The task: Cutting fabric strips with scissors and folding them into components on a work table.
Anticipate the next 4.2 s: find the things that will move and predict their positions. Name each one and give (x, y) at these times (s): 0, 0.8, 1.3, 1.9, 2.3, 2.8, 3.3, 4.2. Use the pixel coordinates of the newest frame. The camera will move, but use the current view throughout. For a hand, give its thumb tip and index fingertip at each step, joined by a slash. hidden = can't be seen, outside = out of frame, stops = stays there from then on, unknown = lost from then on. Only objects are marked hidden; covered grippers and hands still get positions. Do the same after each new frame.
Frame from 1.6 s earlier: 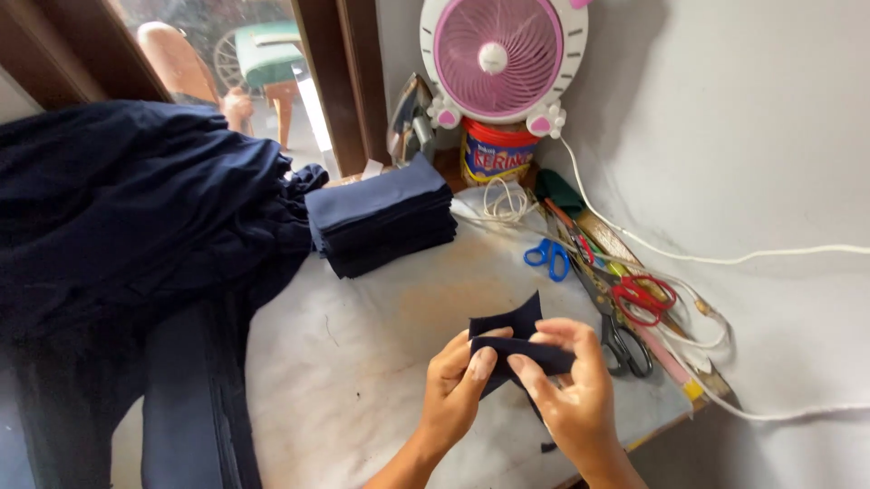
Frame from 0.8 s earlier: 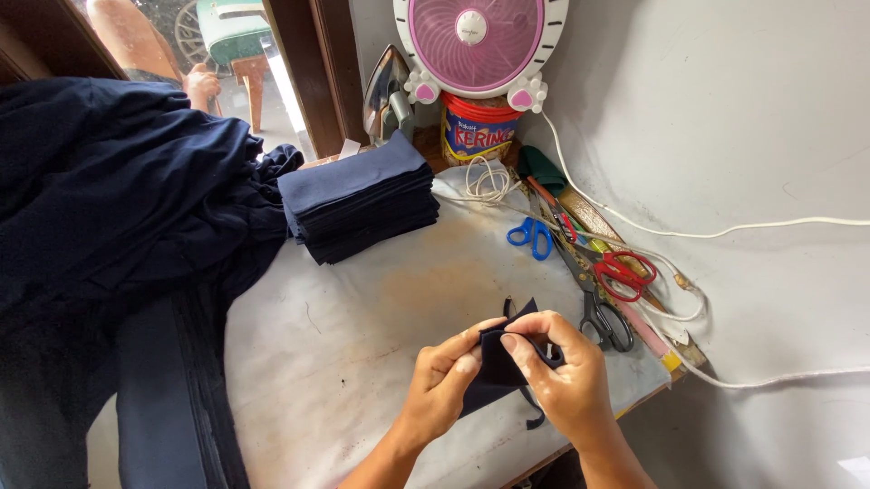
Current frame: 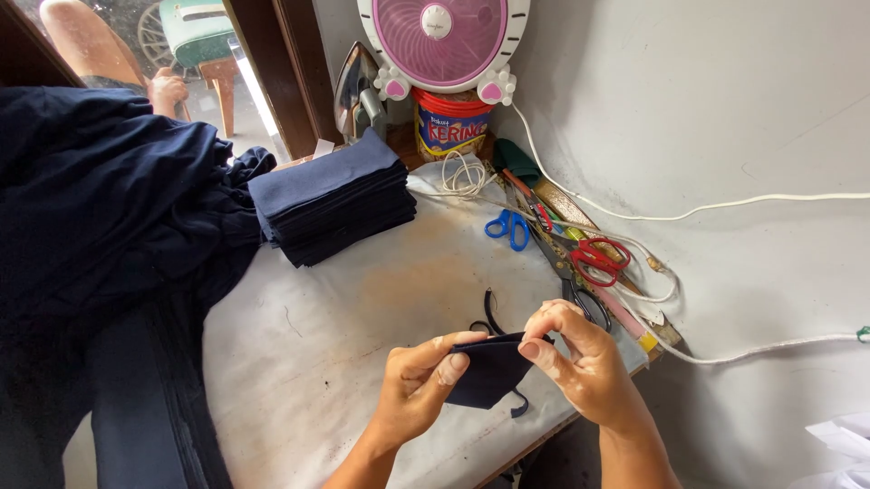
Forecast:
folded navy fabric piece: (489, 369) (461, 357) (421, 357) (422, 360) (415, 357) (415, 357) (427, 354) (396, 352)
thin navy fabric scraps: (492, 323) (492, 323) (492, 323) (509, 315) (545, 443) hidden hidden hidden
left hand: (462, 356)/(484, 339) (402, 315)/(404, 302) (359, 335)/(358, 329) (353, 349)/(352, 345) (347, 343)/(345, 340) (350, 339)/(348, 340) (381, 324)/(376, 305) (481, 340)/(475, 330)
right hand: (525, 345)/(533, 349) (487, 364)/(484, 361) (478, 372)/(483, 357) (509, 315)/(507, 302) (537, 410)/(517, 414) (481, 334)/(484, 331) (483, 333)/(490, 331) (518, 259)/(520, 255)

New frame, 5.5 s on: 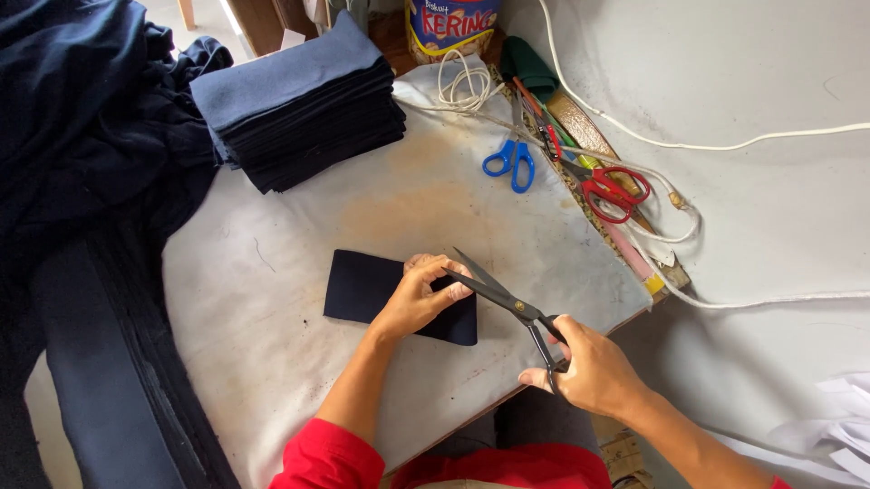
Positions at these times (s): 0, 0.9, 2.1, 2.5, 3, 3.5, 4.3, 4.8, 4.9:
folded navy fabric piece: (387, 292) (384, 293) (373, 295) (404, 239) (344, 192) (349, 216) stops
large black scissors: (522, 311) (522, 314) (565, 243) stops
long navy fabric strip: hidden hidden hidden hidden hidden hidden (264, 346) (397, 318) (397, 318)
stack of long navy fabric strips: (111, 369) (111, 369) (111, 369) (111, 369) (111, 369) (111, 369) (111, 369) (166, 398) (165, 394)
left hand: (471, 287)/(470, 284) (464, 293)/(466, 291) (470, 280)/(467, 273) (343, 257)/(330, 241) (279, 213)/(260, 199) (153, 364)/(108, 358) (326, 304)/(327, 292) (122, 321)/(75, 340) (104, 322)/(66, 352)
right hand: (526, 381)/(550, 341) (528, 382)/(569, 348) (491, 289)/(495, 261) (463, 185)/(463, 186) (415, 147)/(422, 136) (460, 243)/(457, 230) (489, 240)/(473, 243) (485, 246)/(479, 241) (484, 248)/(478, 242)

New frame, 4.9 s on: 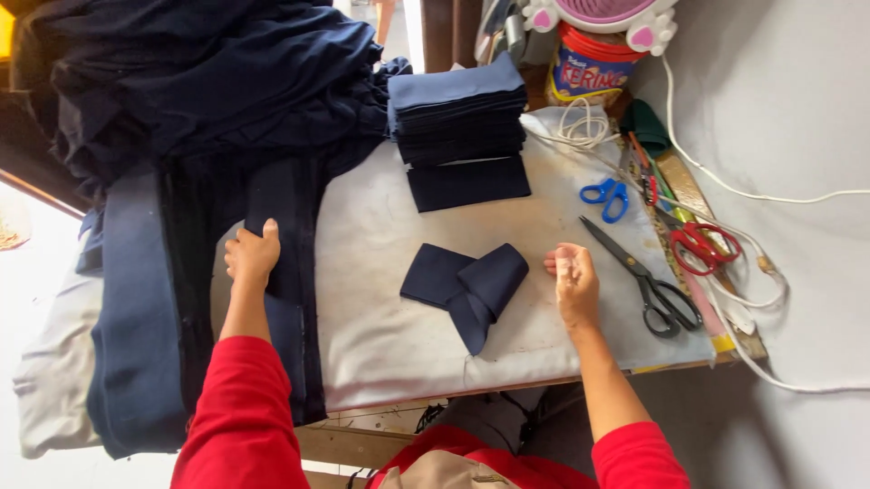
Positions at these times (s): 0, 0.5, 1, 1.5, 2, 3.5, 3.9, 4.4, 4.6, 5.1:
large black scissors: (639, 273) (639, 273) (639, 273) (639, 273) (639, 273) (639, 273) (639, 273) (641, 273) (640, 289) (586, 365)
long navy fabric strip: (470, 288) (470, 288) (470, 288) (470, 288) (480, 282) (561, 202) (526, 250) (526, 248) (528, 246) (532, 223)
stack of long navy fabric strips: (285, 288) (280, 288) (299, 269) (310, 263) stops
left hand: (273, 221)/(242, 235) (286, 202)/(258, 217) (300, 190)/(291, 178) (359, 210)/(346, 201) (490, 329)/(473, 263) (519, 177)/(549, 163) (510, 317)/(479, 308) (511, 325)/(497, 285) (530, 323)/(536, 301) (541, 272)/(544, 248)
right hand: (562, 250)/(559, 248) (565, 249)/(558, 248) (563, 248)/(556, 248) (555, 249)/(553, 247) (513, 267)/(515, 265) (585, 318)/(582, 287) (643, 326)/(662, 311) (650, 324)/(665, 303) (639, 338)/(656, 327) (583, 427)/(561, 425)

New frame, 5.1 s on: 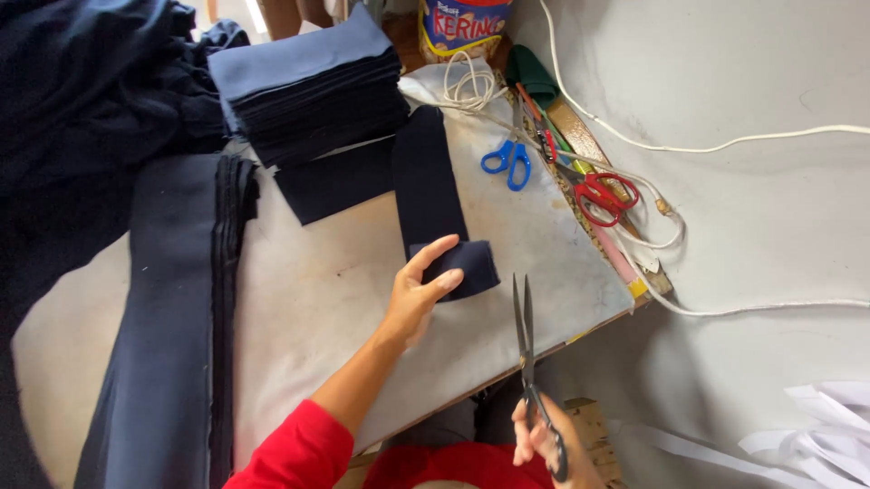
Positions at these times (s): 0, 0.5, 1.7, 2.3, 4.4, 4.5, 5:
large black scissors: (527, 367) (512, 350) (503, 358) (552, 281) (542, 250) stops
long navy fabric strip: (436, 211) (439, 226) (437, 223) (429, 207) (406, 194) (407, 194) (424, 197)
left hand: (459, 274)/(456, 241) (463, 293)/(456, 256) (462, 297)/(462, 257) (432, 265)/(423, 228) (413, 261)/(405, 226) (412, 258)/(406, 223) (426, 267)/(425, 230)
right hand: (536, 423)/(512, 418) (515, 414)/(506, 408) (509, 418)/(491, 405) (534, 330)/(547, 326) (543, 424)/(555, 383) (561, 383)/(563, 405) (521, 383)/(550, 369)

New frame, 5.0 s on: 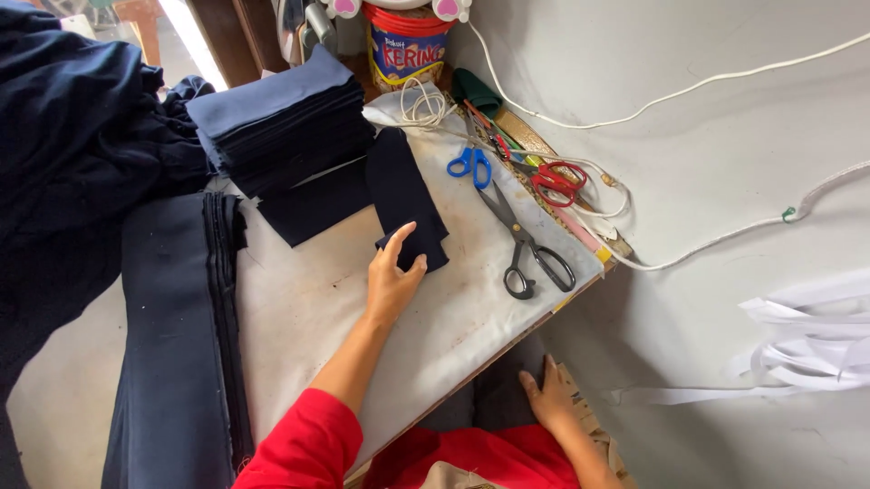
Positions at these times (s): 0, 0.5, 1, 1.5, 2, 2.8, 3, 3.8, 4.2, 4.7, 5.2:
large black scissors: (519, 234) (519, 234) (519, 234) (519, 234) (519, 234) (533, 257) (533, 257) (512, 352) (510, 338) stops
long navy fabric strip: (409, 204) (419, 216) (426, 216) stops
left hand: (421, 260)/(416, 227) (431, 269)/(420, 233) (435, 272)/(426, 235) (435, 271)/(426, 233) (443, 274)/(436, 243) (455, 281)/(440, 245) (450, 273)/(433, 239) (458, 272)/(440, 239) stops
right hand: (522, 371)/(547, 356) (528, 366)/(547, 362) (548, 365)/(574, 374) (500, 388)/(525, 387) (487, 404)/(486, 414) (532, 316)/(556, 294) (529, 314)/(559, 293) (519, 410)/(513, 411) (516, 383)/(508, 394) (516, 378)/(509, 395) (509, 387)/(515, 415)

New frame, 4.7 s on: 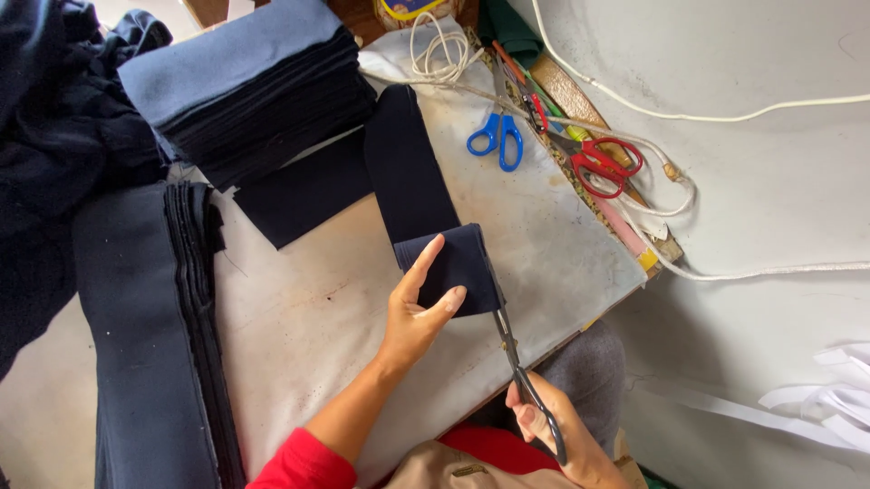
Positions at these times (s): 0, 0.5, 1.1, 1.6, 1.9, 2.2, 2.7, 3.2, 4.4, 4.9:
large black scissors: (511, 350) (510, 349) (500, 333) (504, 340) (507, 342) (513, 337) (507, 342) stops
long navy fabric strip: (424, 211) (421, 207) (422, 210) (421, 212) (422, 212) (426, 218) (425, 214) (436, 231) (444, 226) (445, 230)
left hand: (461, 289)/(441, 240) (460, 288)/(440, 238) (460, 293)/(441, 240) (459, 293)/(441, 241) (461, 296)/(444, 241) (469, 311)/(454, 248) (451, 284)/(453, 265) (455, 303)/(449, 244) (469, 319)/(463, 252) (467, 302)/(458, 254)
right hand: (520, 407)/(510, 410) (511, 405)/(516, 425) (502, 382)/(497, 394) (498, 388)/(517, 413) (502, 389)/(505, 407) (518, 377)/(508, 397) (500, 385)/(507, 407) (507, 385)/(497, 399) (509, 373)/(502, 397) (495, 383)/(503, 407)

